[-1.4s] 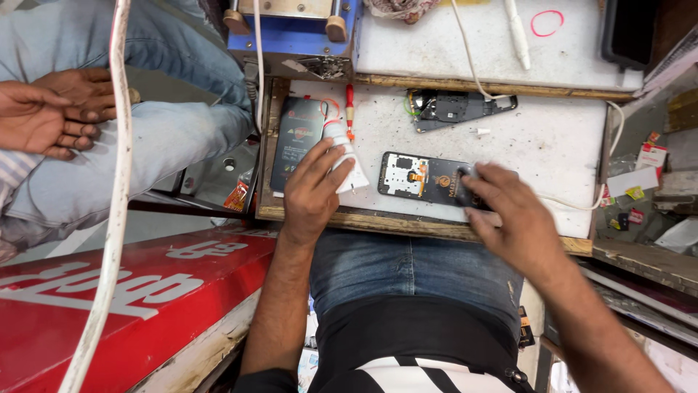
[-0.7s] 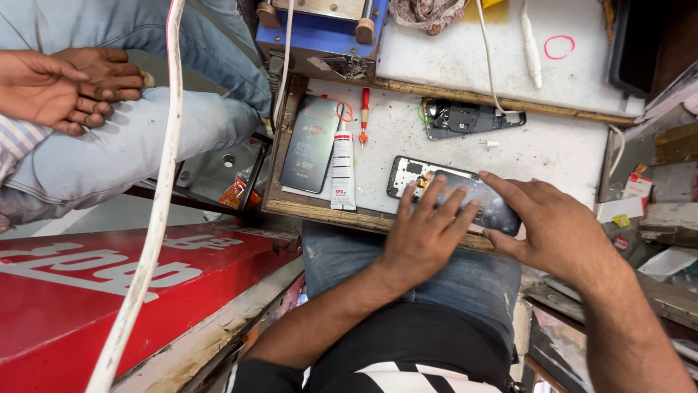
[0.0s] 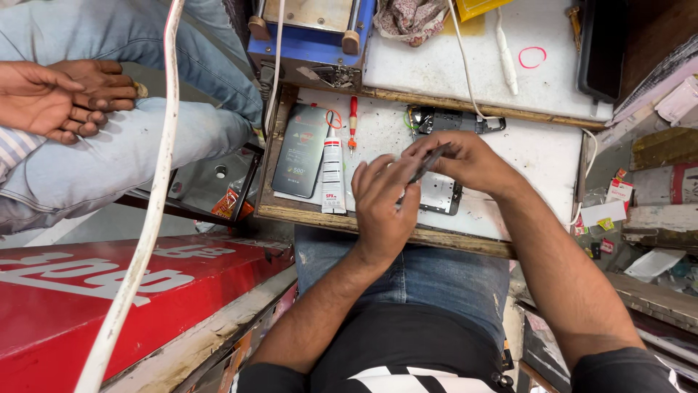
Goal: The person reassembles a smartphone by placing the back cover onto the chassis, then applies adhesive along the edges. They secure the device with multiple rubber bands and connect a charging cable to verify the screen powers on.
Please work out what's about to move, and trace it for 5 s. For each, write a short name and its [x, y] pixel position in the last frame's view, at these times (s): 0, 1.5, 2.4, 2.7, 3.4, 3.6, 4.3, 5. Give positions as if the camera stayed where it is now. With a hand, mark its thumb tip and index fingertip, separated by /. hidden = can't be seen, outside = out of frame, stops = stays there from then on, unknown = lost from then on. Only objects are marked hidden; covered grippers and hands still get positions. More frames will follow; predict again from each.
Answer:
white and red glue tube: [333, 175] [308, 215] [410, 198] [407, 196] [412, 196] [413, 198] [420, 203] [423, 206]
phone screen panel with printed film: [425, 167] [427, 137] stops
orange rubber band: [334, 119] [376, 207] [356, 189] stops
left hand: [416, 185]/[408, 160] [286, 217]/[289, 206] [404, 215]/[401, 195] [401, 212]/[398, 193] [401, 211]/[401, 192] [400, 214]/[401, 192] [403, 218]/[408, 195] [414, 223]/[415, 202]
right hand: [425, 164]/[414, 152] [438, 140]/[433, 135] [436, 138]/[429, 136] [436, 138]/[427, 137] [437, 135]/[429, 132] [436, 135]/[428, 131] [437, 133]/[432, 130] [439, 133]/[434, 130]

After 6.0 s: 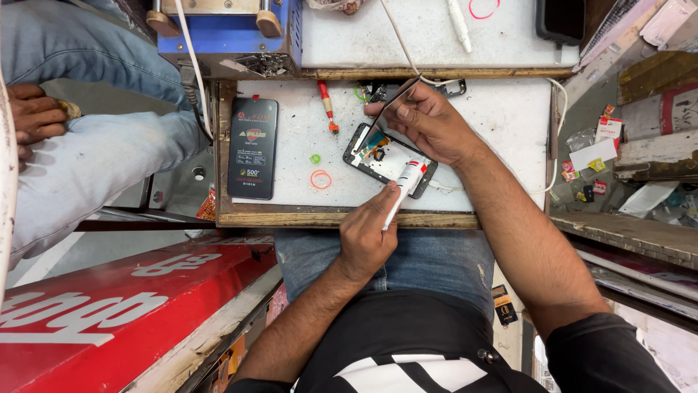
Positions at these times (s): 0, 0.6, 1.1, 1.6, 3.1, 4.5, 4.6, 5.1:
white and red glue tube: [402, 191] [410, 190] [408, 191] [407, 195] [398, 209] [393, 217] stops
left hand: [393, 205]/[394, 184] [396, 206]/[400, 187] [394, 206]/[400, 186] [389, 209]/[398, 190] [383, 220]/[391, 201] [375, 229]/[385, 211] [373, 231]/[383, 213] [369, 230]/[379, 210]

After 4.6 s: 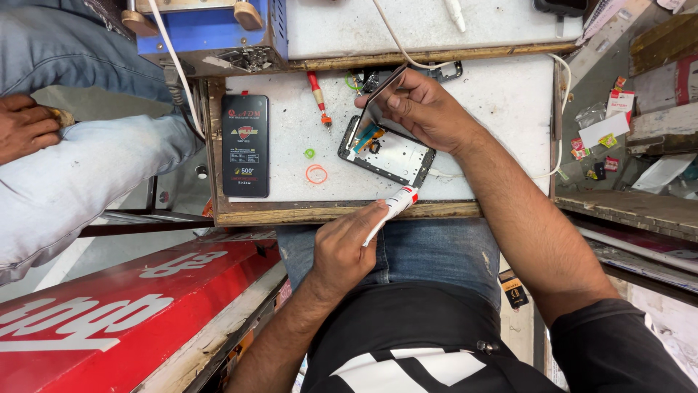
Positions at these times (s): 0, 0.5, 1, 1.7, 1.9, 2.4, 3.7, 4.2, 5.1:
white and red glue tube: [392, 210] [388, 209] [393, 205] [318, 198] [299, 183] [298, 169] [313, 174] [321, 174] [340, 178]
left hand: [374, 223]/[382, 205] [370, 222]/[379, 202] [376, 216]/[385, 197] [312, 202]/[306, 186] [291, 186]/[283, 174] [290, 167]/[282, 159] [307, 172]/[298, 164] [316, 173]/[307, 164] [334, 175]/[327, 167]

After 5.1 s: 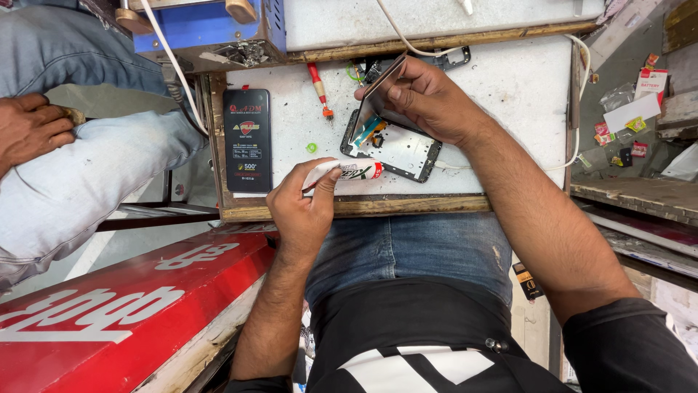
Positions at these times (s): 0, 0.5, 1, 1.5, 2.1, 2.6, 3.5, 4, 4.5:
white and red glue tube: [345, 171] [353, 172] [361, 174] [368, 177] [379, 178] [371, 177] [259, 168] [234, 141] [232, 145]
left hand: [338, 169]/[331, 160] [347, 169]/[340, 160] [356, 172]/[348, 163] [364, 172]/[355, 163] [373, 175]/[369, 165] [366, 174]/[359, 163] [235, 167]/[226, 151] [226, 160]/[217, 154] [354, 156]/[333, 130]
right hand: [389, 94]/[372, 91] [389, 93]/[380, 92] [389, 95]/[378, 92] [388, 96]/[373, 91] [388, 95]/[374, 90] [387, 96]/[372, 90] [387, 92]/[381, 92] [398, 93]/[394, 91] [390, 96]/[385, 94]

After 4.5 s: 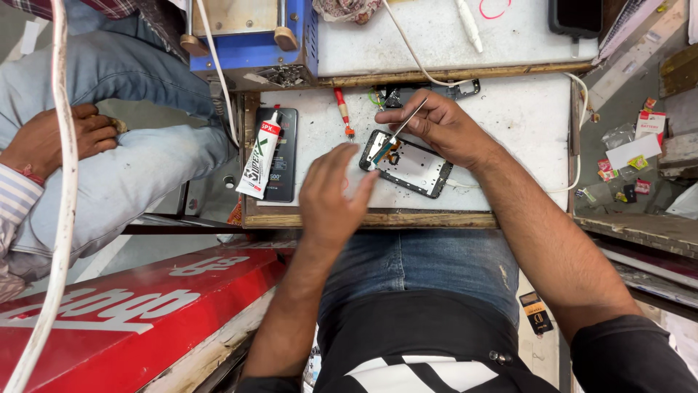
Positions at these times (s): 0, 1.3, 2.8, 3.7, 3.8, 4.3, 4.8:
phone screen panel with printed film: [401, 124] [375, 132] [385, 133] [386, 170] [388, 175] [392, 178] [398, 181]
black phone chassis with silver plate: [406, 164] [401, 179] [387, 182] [389, 185] [387, 180] [390, 182] [394, 185]
white charging cable: [586, 94] [550, 148] [503, 170] stops
left hand: [370, 173]/[353, 148] [368, 151]/[362, 148] [342, 165]/[335, 153] [359, 183]/[354, 163] [372, 192]/[361, 168] [385, 199]/[358, 169] [387, 201]/[353, 165]
right hand: [406, 120]/[401, 119] [444, 228]/[438, 208] [389, 142]/[385, 135] [402, 158]/[382, 155] [412, 165]/[385, 161] [423, 147]/[351, 156] [408, 162]/[369, 172]

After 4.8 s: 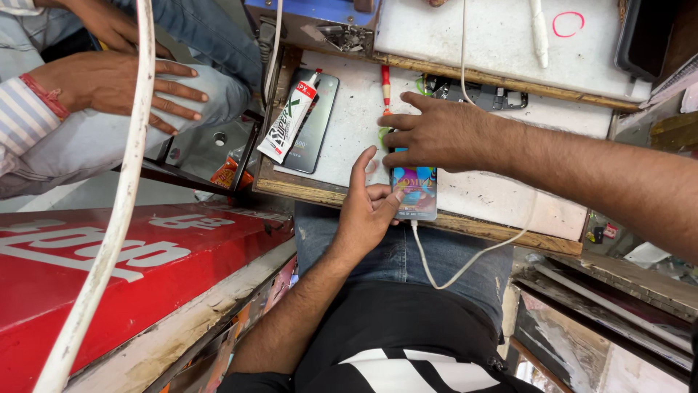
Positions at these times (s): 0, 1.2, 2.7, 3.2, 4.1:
phone screen panel with printed film: [414, 177] [420, 190] [414, 191] [417, 192] [433, 202]
black phone chassis with silver plate: [414, 180] [419, 192] [413, 193] [417, 194] [432, 204]
white charging cable: [536, 196] [536, 196] [536, 196] [536, 196] [484, 152]
left hand: [399, 195]/[370, 151] [399, 228]/[409, 185] [372, 201]/[363, 176] [390, 210]/[376, 182] [362, 183]/[346, 158]
right hand: [429, 160]/[387, 161] [470, 214]/[467, 153] [450, 221]/[455, 194] [436, 215]/[459, 175] [463, 196]/[467, 180]

